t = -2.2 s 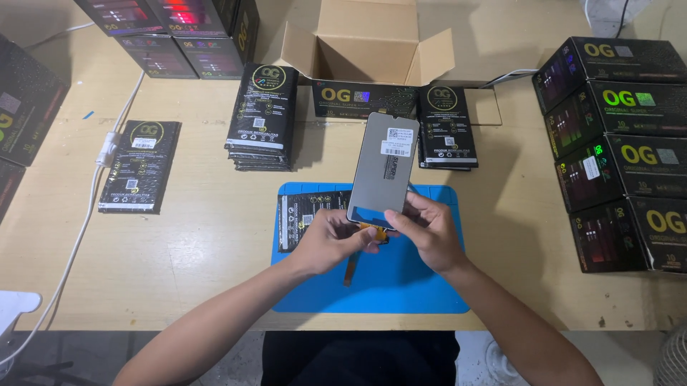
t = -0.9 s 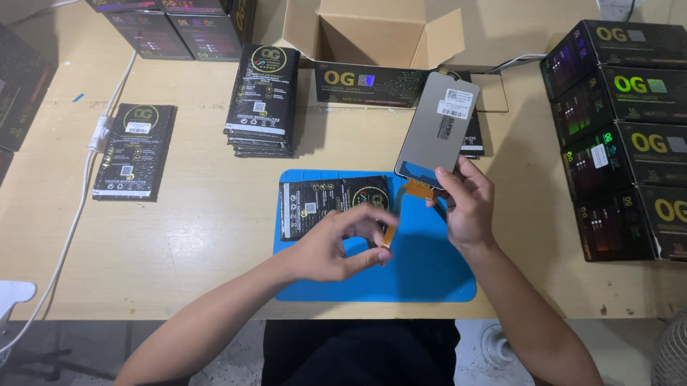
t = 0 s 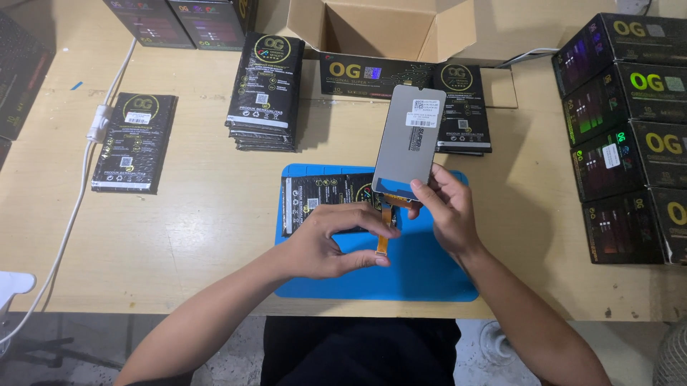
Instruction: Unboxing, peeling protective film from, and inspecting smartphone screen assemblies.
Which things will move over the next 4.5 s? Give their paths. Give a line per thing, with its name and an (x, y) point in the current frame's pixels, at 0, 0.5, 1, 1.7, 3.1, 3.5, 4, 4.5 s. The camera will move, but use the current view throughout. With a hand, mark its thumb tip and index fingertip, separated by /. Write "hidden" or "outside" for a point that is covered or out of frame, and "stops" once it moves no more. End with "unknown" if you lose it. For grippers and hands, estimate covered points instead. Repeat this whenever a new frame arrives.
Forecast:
phone screen assembly with orange flex cable: (409, 144) (391, 156) (370, 191) (390, 225) (374, 197) (357, 208) (377, 239) (383, 213)
left hand: (396, 266)/(399, 239) (334, 177)/(327, 153) (355, 188)/(372, 192) (381, 219)/(399, 222) (383, 219)/(371, 200) (368, 236)/(346, 246) (381, 273)/(367, 255) (385, 274)/(373, 224)
right hand: (411, 180)/(403, 179) (396, 206)/(391, 201) (372, 261)/(383, 207) (390, 220)/(408, 165) (368, 252)/(378, 170) (357, 274)/(362, 190) (362, 257)/(359, 202) (368, 267)/(372, 190)

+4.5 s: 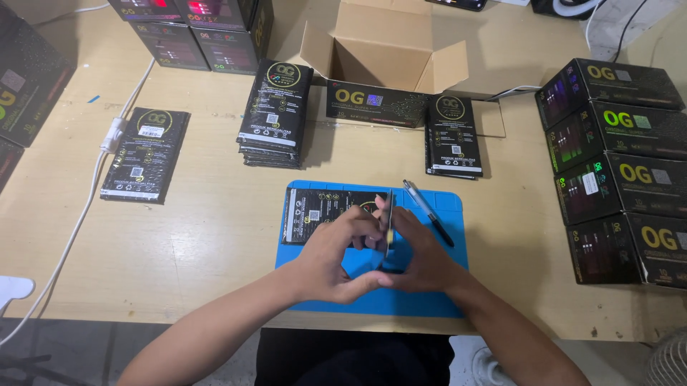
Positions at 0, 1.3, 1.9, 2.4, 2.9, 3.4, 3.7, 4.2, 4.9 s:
phone screen assembly with orange flex cable: (389, 227) (371, 212) (391, 236) (395, 251) stops
black and clear pen: (429, 213) (429, 213) (473, 190) (443, 221) (436, 220) stops
left hand: (393, 282)/(381, 236) (364, 207)/(361, 196) (372, 223)/(373, 213) (377, 241)/(381, 216) stops
right hand: (372, 279)/(377, 206) (425, 222)/(434, 200) (446, 208)/(454, 203) (390, 227)/(400, 223) (389, 214)/(403, 227) stops

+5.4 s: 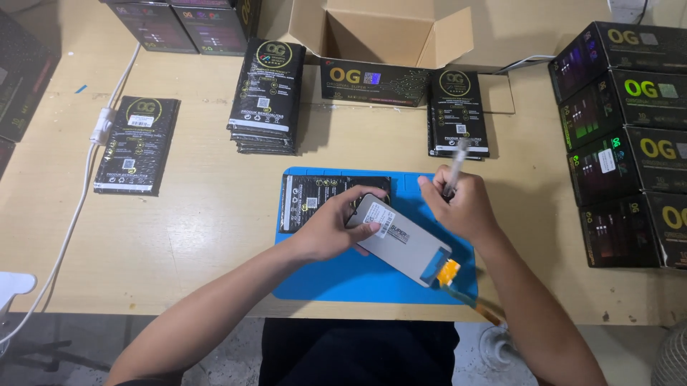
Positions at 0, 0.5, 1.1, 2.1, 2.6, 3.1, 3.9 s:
phone screen assembly with orange flex cable: (399, 240) (388, 241) (418, 204) (425, 153) hidden hidden hidden
black OG screen pouch: (336, 204) (336, 204) (336, 204) (323, 204) (319, 203) (380, 185) (251, 84)
black and clear pen: (454, 175) (423, 190) (411, 205) stops
left hand: (378, 226)/(387, 198) (376, 205)/(377, 187) (374, 205)/(363, 168) (375, 233)/(351, 155) (374, 227)/(347, 149) (340, 200)/(353, 162) (231, 102)/(219, 79)
right hand: (424, 182)/(442, 205) (415, 195)/(412, 173) (446, 173)/(440, 137) (462, 161)/(481, 131) (385, 207)/(378, 181) (436, 172)/(434, 153) (485, 156)/(476, 148)

